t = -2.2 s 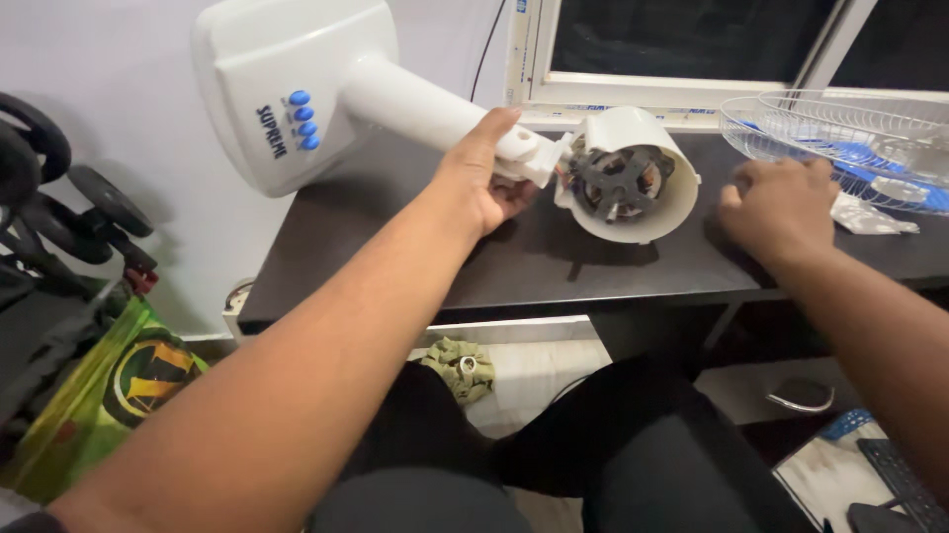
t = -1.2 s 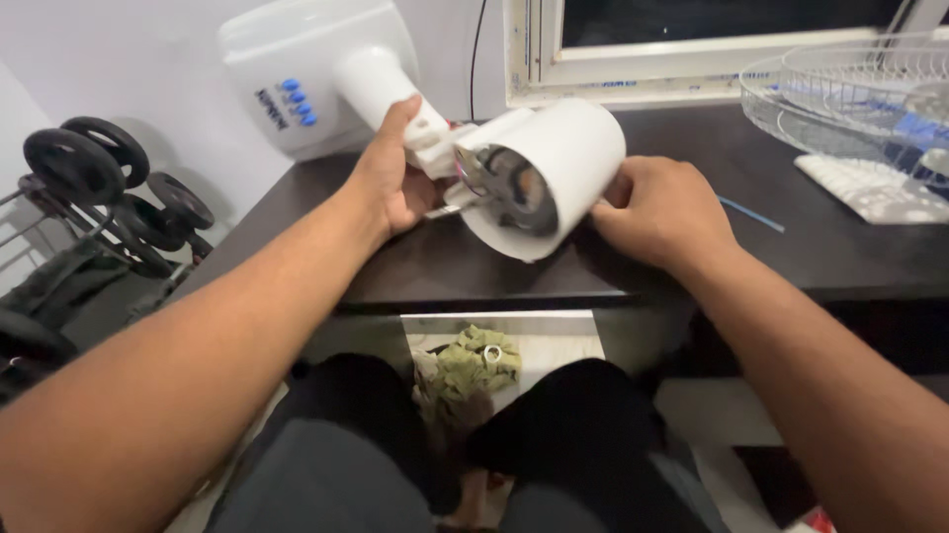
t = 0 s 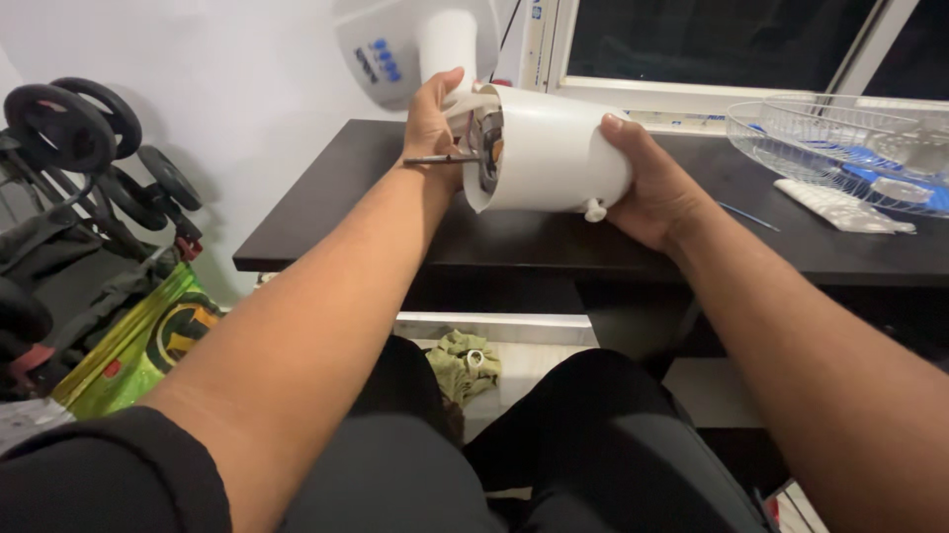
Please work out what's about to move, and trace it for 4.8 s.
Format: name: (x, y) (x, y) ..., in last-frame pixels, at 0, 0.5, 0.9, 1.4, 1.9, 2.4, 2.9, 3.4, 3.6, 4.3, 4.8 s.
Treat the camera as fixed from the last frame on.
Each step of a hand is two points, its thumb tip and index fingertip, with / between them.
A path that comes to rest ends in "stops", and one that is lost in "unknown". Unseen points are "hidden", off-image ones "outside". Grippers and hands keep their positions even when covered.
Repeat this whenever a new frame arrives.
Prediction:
white table fan body with motor: (446, 52) (474, 82) (475, 71) (505, 78) (491, 73) (488, 68) (461, 50) stops
white plastic motor cover: (549, 154) (573, 131) (571, 136) (537, 152) (512, 144) (516, 139) (544, 121) (529, 125) (531, 125) (545, 114) (554, 110)
left hand: (455, 67)/(485, 81) (412, 57)/(494, 65) (507, 92)/(493, 71) (476, 95)/(495, 96) (456, 95)/(475, 110) (463, 90)/(467, 114) (469, 66)/(487, 69) (462, 65)/(481, 65) (455, 66)/(479, 60) (467, 61)/(496, 68) (475, 62)/(503, 71)
right hand: (608, 119)/(561, 127) (641, 93)/(580, 109) (638, 95)/(581, 113) (596, 113)/(559, 126) (539, 196)/(585, 94) (525, 205)/(591, 92) (565, 167)/(619, 99) (549, 193)/(604, 92) (541, 206)/(609, 86) (566, 191)/(621, 99) (571, 177)/(627, 93)

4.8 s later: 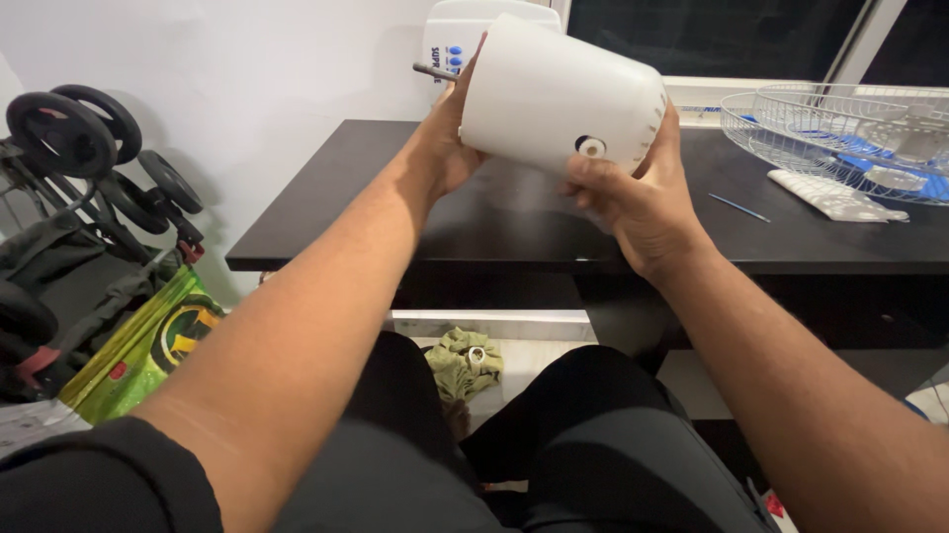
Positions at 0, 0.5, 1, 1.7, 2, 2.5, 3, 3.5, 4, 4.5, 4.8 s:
white table fan body with motor: (469, 30) (472, 29) (497, 27) (556, 62) (584, 44) (443, 55) (375, 71) (359, 85) (357, 79) (353, 72) (350, 73)
white plastic motor cover: (562, 101) (574, 93) (564, 108) (549, 147) (565, 136) (577, 122) (574, 132) (543, 141) (552, 130) (562, 129) (567, 128)
left hand: (483, 49)/(510, 61) (484, 45)/(524, 64) (485, 66)/(530, 79) (511, 50)/(569, 82) (474, 36)/(560, 61) (453, 33)/(554, 45) (423, 38)/(501, 38) (413, 46)/(469, 63) (415, 44)/(461, 60) (416, 34)/(458, 54) (418, 36)/(454, 53)
right hand: (576, 169)/(635, 87) (593, 149)/(643, 81) (583, 148)/(667, 76) (553, 220)/(614, 115) (565, 198)/(641, 113) (596, 173)/(651, 103) (656, 159)/(576, 147) (591, 161)/(618, 173) (491, 194)/(608, 170) (516, 193)/(616, 172) (530, 194)/(625, 158)

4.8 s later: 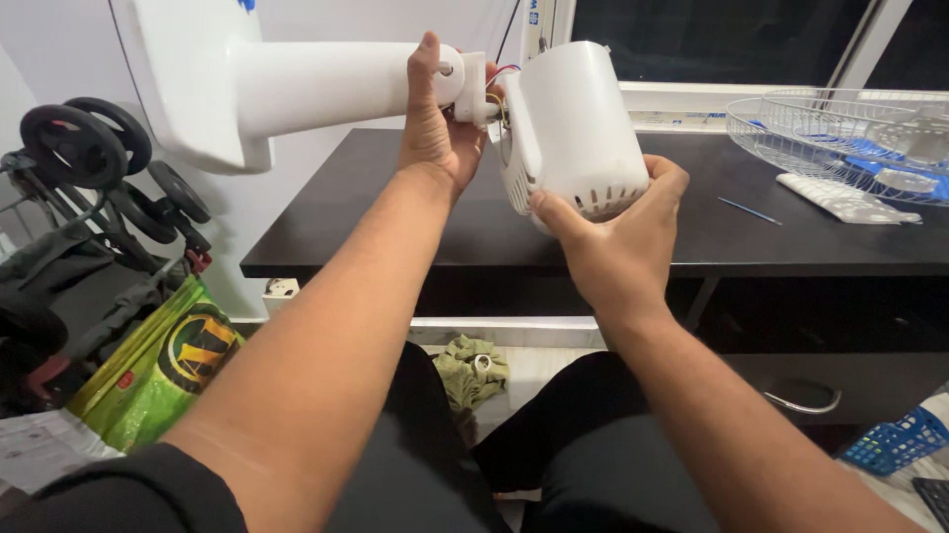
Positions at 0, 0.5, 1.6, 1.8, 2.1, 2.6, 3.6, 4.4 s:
white table fan body with motor: (356, 80) (350, 89) (349, 103) (345, 101) (348, 104) (349, 112) (347, 94) (382, 84)
white plastic motor cover: (572, 133) (548, 151) (608, 188) (694, 184) (889, 113) hidden hidden hidden
left hand: (423, 44)/(459, 59) (396, 49)/(441, 65) (400, 57)/(431, 73) (399, 61)/(434, 75) (404, 65)/(439, 78) (402, 73)/(423, 86) (393, 67)/(436, 72) (432, 82)/(479, 62)
right hand: (536, 198)/(630, 162) (525, 226)/(618, 148) (620, 261)/(693, 163) (701, 247)/(779, 164) (826, 188)/(915, 116) (858, 164)/(929, 111) (638, 216)/(664, 177) (535, 200)/(582, 112)

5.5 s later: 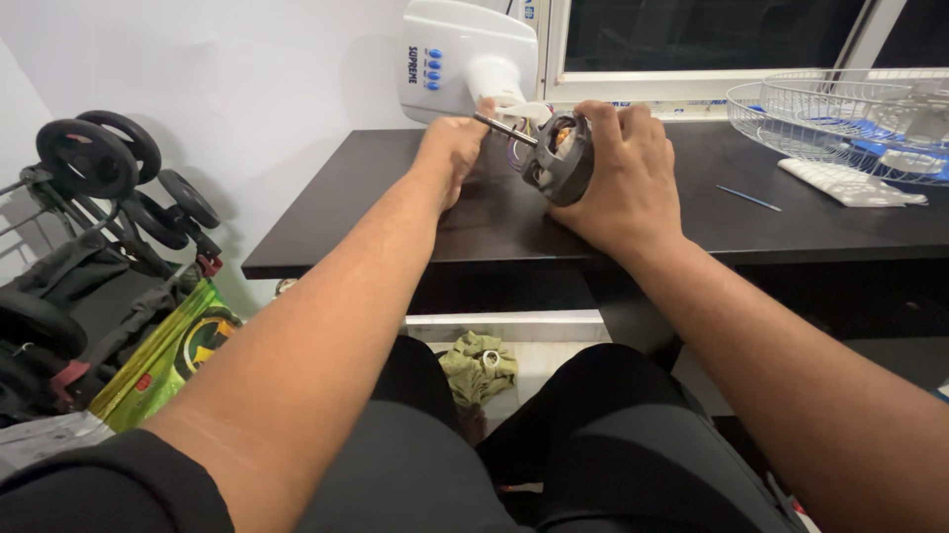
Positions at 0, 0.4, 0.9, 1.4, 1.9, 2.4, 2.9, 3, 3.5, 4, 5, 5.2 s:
white table fan body with motor: (497, 89) (499, 91) (496, 95) (516, 106) (506, 109) (485, 100) (527, 86) (539, 86) (593, 107) stops
left hand: (486, 98)/(491, 135) (495, 82)/(504, 87) (503, 128)/(519, 112) (456, 131)/(467, 140) (476, 104)/(484, 110) (520, 113)/(513, 128) (503, 107)/(505, 131) (498, 113)/(502, 133) (461, 97)/(475, 127) (493, 111)/(507, 123) stops
right hand: (552, 205)/(581, 109) (538, 217)/(588, 104) (553, 216)/(581, 111) (538, 208)/(563, 116) (634, 128)/(609, 113) (578, 172)/(575, 133) (588, 170)/(571, 147) (593, 167)/(581, 151) (563, 193)/(565, 184) (555, 190)/(549, 194) (550, 167)/(555, 207) (557, 174)/(545, 198)

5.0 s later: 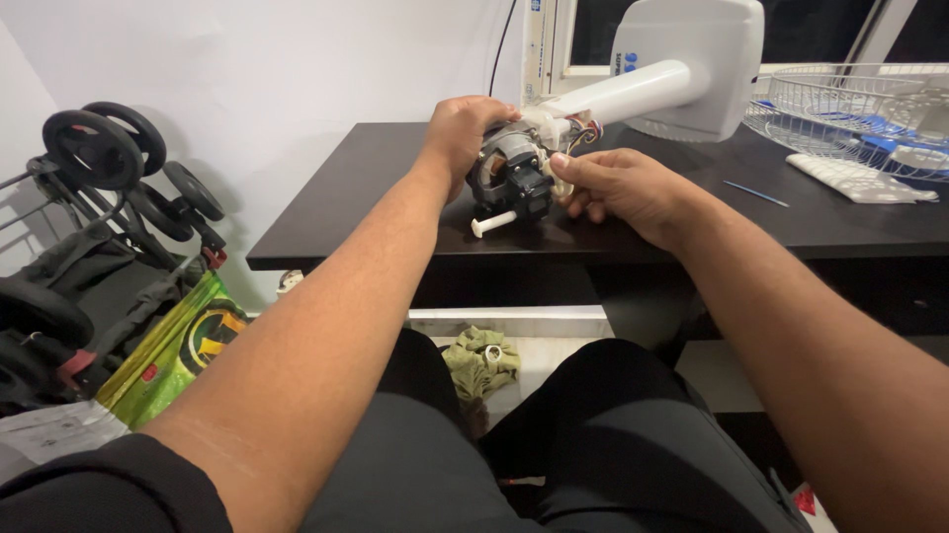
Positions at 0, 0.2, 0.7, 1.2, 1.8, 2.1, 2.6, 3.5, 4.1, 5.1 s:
white table fan body with motor: (608, 98) (603, 96) (600, 95) (611, 99) (612, 96) (616, 95) (620, 94) (625, 91) stops
left hand: (507, 109)/(518, 121) (502, 108)/(515, 119) (499, 109)/(513, 120) (509, 113)/(520, 119) (480, 101)/(454, 134) (520, 120)/(495, 136) (517, 122)/(505, 135) (520, 118)/(515, 117) (517, 119)/(514, 145) (524, 124)/(516, 142)
right hand: (554, 159)/(559, 200) (561, 166)/(549, 191) (559, 159)/(561, 198) (555, 153)/(571, 202) (551, 148)/(567, 197) (553, 140)/(551, 182) (561, 144)/(555, 184) (576, 132)/(567, 170) (572, 127)/(573, 171) (581, 145)/(574, 150)

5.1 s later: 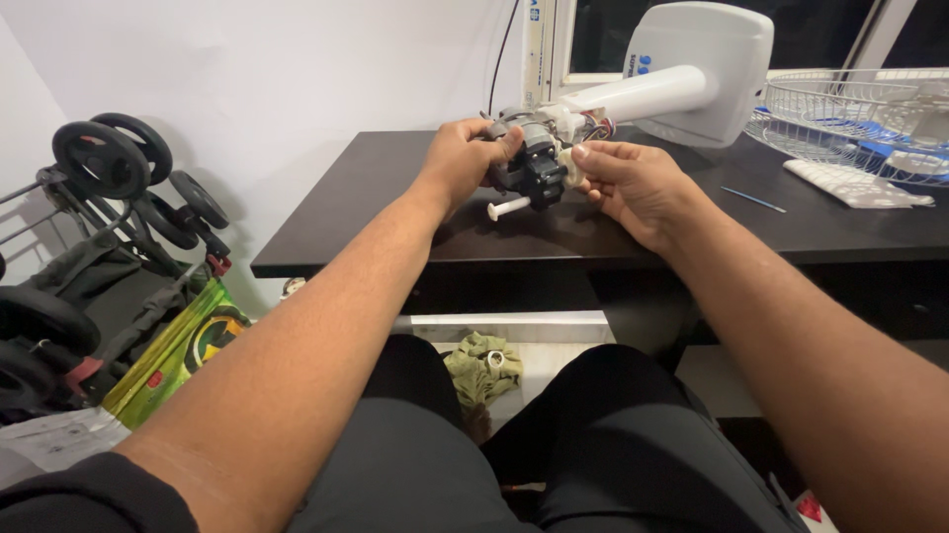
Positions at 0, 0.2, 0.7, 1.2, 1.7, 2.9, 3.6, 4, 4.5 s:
right hand: (579, 150)/(572, 156) (580, 142)/(575, 153) (571, 145)/(565, 170) (569, 140)/(561, 182) (569, 143)/(562, 177) (574, 148)/(556, 173) (572, 145)/(562, 174) (576, 152)/(562, 167) (574, 137)/(553, 174)

